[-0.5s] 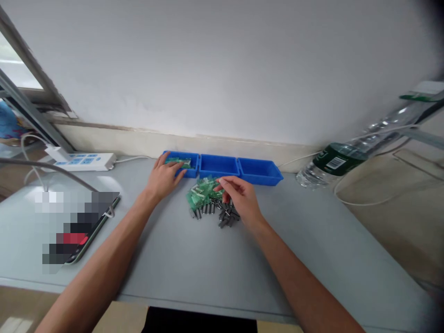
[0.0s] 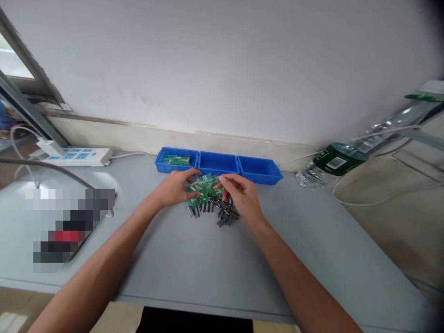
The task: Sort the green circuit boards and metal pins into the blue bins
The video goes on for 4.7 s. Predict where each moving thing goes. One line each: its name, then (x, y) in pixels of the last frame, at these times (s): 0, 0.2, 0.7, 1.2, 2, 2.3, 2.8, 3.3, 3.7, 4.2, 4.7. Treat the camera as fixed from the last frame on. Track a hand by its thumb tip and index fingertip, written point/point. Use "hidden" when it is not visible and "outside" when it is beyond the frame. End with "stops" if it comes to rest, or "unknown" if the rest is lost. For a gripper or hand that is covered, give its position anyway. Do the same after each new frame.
green circuit board in clear bag: (196, 185) (207, 178) (202, 162) (183, 159) (183, 160) (179, 159) (179, 159) hidden hidden hidden hidden
green circuit board in clear bag: hidden hidden hidden (196, 183) (196, 183) (195, 183) (198, 173) (210, 174) (186, 161) (182, 159) hidden
green circuit board in clear bag: hidden (192, 199) (192, 199) (192, 199) (192, 199) (192, 199) (192, 199) (192, 199) (192, 199) (192, 200) (204, 179)
left hand: (200, 195)/(202, 176) (202, 182)/(201, 167) (195, 162)/(196, 158) (177, 168)/(189, 165) (178, 170)/(192, 164) (188, 181)/(201, 177) (194, 171)/(196, 170) (207, 180)/(206, 168) (180, 160)/(185, 159) (198, 197)/(200, 183) (201, 180)/(201, 168)
right hand: (219, 178)/(216, 181) (216, 180)/(217, 174) (214, 181)/(214, 179) (219, 178)/(216, 181) (217, 179)/(214, 184) (218, 179)/(215, 184) (217, 180)/(215, 181) (213, 182)/(213, 179) (219, 178)/(217, 178) (220, 177)/(217, 178) (211, 184)/(212, 177)

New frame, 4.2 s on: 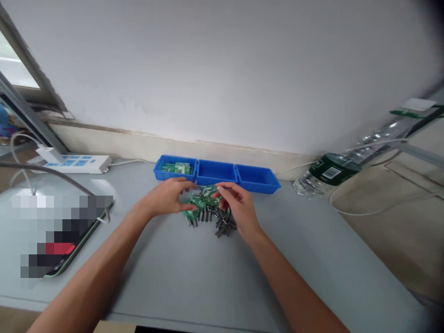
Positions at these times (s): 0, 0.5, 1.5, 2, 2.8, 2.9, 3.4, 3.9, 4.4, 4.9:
green circuit board in clear bag: (189, 209) (202, 189) (183, 165) stops
green circuit board in clear bag: hidden hidden (208, 193) (207, 191) (170, 165) (168, 165) (168, 166) (168, 166) hidden hidden
green circuit board in clear bag: hidden hidden hidden hidden (210, 195) (210, 196) (210, 197) (209, 181) (169, 166) (168, 166)
left hand: (196, 206)/(198, 192) (199, 189)/(200, 176) (177, 175)/(184, 172) (201, 189)/(206, 185) (168, 164)/(174, 164) (166, 172)/(174, 171) (193, 184)/(200, 183) (206, 187)/(202, 180) (165, 175)/(175, 170) (175, 172)/(176, 176)
right hand: (218, 186)/(215, 187) (209, 193)/(210, 186) (221, 188)/(218, 186) (217, 194)/(209, 191) (217, 195)/(211, 185) (215, 197)/(209, 186) (219, 193)/(211, 190) (215, 187)/(215, 184) (220, 204)/(208, 194) (225, 190)/(215, 184)

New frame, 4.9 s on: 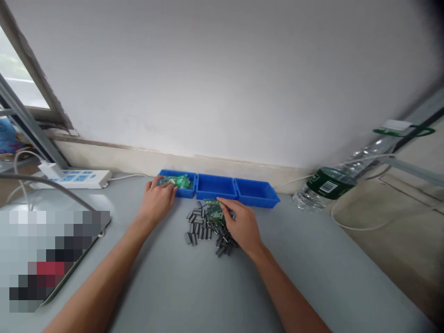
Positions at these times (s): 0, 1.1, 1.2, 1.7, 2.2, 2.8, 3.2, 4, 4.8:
green circuit board in clear bag: (215, 211) (220, 214) (220, 216) (217, 211) (219, 196) (179, 172) (175, 178) (180, 182) (178, 182)
left hand: (175, 187)/(175, 190) (170, 177)/(174, 173) (169, 179)/(175, 177) (180, 190)/(186, 188) (216, 206)/(210, 203) (181, 173)/(183, 167) (185, 186)/(193, 187) (189, 194)/(194, 189) (185, 207)/(190, 206)
right hand: (224, 205)/(214, 199) (220, 215)/(214, 205) (221, 223)/(211, 211) (221, 209)/(213, 207) (223, 199)/(225, 199) (225, 197)/(223, 198) (228, 196)/(224, 197) (230, 195)/(226, 197) (216, 212)/(225, 225)

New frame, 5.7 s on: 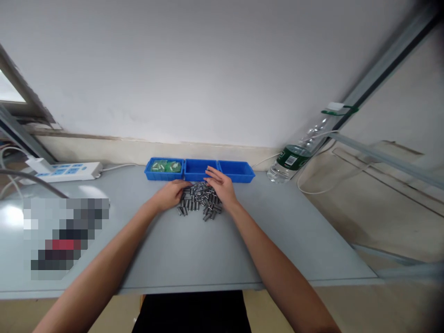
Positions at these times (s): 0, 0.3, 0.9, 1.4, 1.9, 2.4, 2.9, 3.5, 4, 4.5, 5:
metal pin: hidden (180, 185) (194, 184) hidden hidden hidden hidden hidden hidden hidden hidden
metal pin: hidden hidden hidden hidden (181, 186) (193, 186) (206, 174) hidden hidden hidden hidden
metal pin: hidden hidden hidden hidden hidden hidden hidden (180, 184) (195, 186) hidden hidden
metal pin: hidden hidden hidden hidden hidden hidden hidden hidden hidden (183, 193) (190, 183)
left hand: (182, 189)/(193, 186) (177, 187)/(183, 187) (194, 184)/(192, 182) (182, 192)/(191, 192) (177, 189)/(184, 184) (193, 186)/(192, 180) (187, 193)/(190, 195) (177, 189)/(184, 184) (194, 187)/(194, 181) (181, 196)/(184, 192) (189, 184)/(189, 181)
right hand: (206, 179)/(206, 168) (209, 178)/(206, 172) (197, 188)/(196, 181) (207, 177)/(208, 169) (206, 178)/(205, 175) (195, 190)/(195, 183) (204, 180)/(205, 172) (206, 180)/(205, 174) (195, 188)/(195, 183) (207, 178)/(207, 168) (198, 185)/(198, 180)

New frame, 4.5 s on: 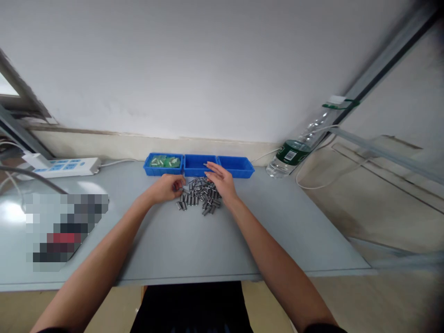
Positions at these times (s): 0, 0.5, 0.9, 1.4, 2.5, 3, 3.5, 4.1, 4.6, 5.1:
metal pin: (182, 188) (188, 178) (192, 182) hidden hidden hidden hidden hidden hidden hidden
metal pin: hidden hidden hidden (185, 191) (193, 183) hidden hidden hidden hidden hidden
metal pin: hidden hidden hidden hidden hidden (181, 194) (179, 184) (192, 179) hidden hidden
metal pin: hidden hidden hidden hidden hidden hidden hidden (179, 205) (180, 203) (175, 186)
left hand: (180, 192)/(183, 187) (188, 179)/(188, 176) (193, 183)/(189, 177) (183, 192)/(187, 193) (191, 185)/(188, 183) (181, 196)/(180, 192) (178, 187)/(185, 183) (192, 183)/(190, 175) (180, 209)/(179, 198) (177, 194)/(187, 186)
right hand: (205, 173)/(206, 163) (197, 180)/(197, 175) (193, 186)/(192, 180) (204, 174)/(204, 163) (194, 184)/(193, 180) (203, 175)/(202, 166) (201, 176)/(199, 172) (193, 183)/(194, 178) (203, 174)/(203, 165) (202, 174)/(202, 167)

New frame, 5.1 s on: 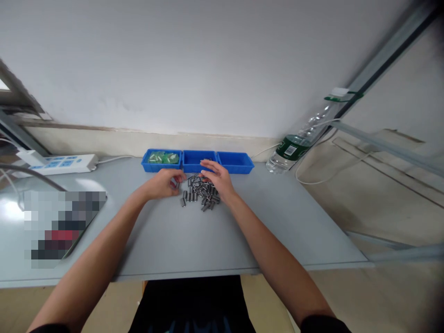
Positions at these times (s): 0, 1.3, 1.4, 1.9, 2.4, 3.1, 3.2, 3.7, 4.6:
metal pin: (174, 182) (202, 163) hidden hidden hidden hidden hidden hidden hidden
metal pin: hidden (179, 195) (178, 192) (188, 177) (190, 176) hidden hidden hidden hidden
metal pin: hidden hidden hidden hidden hidden (182, 188) (182, 184) (191, 175) hidden
left hand: (176, 191)/(186, 182) (177, 200)/(183, 190) (175, 196)/(181, 188) (189, 179)/(186, 171) (190, 183)/(189, 174) (179, 192)/(188, 184) (180, 188)/(189, 180) (191, 177)/(188, 168) (179, 185)/(185, 185)
right hand: (201, 170)/(201, 163) (202, 170)/(201, 164) (201, 171)/(200, 166) (192, 180)/(192, 175) (192, 180)/(193, 177) (201, 172)/(199, 166) (199, 173)/(197, 168) (192, 179)/(191, 174) (204, 170)/(202, 163)

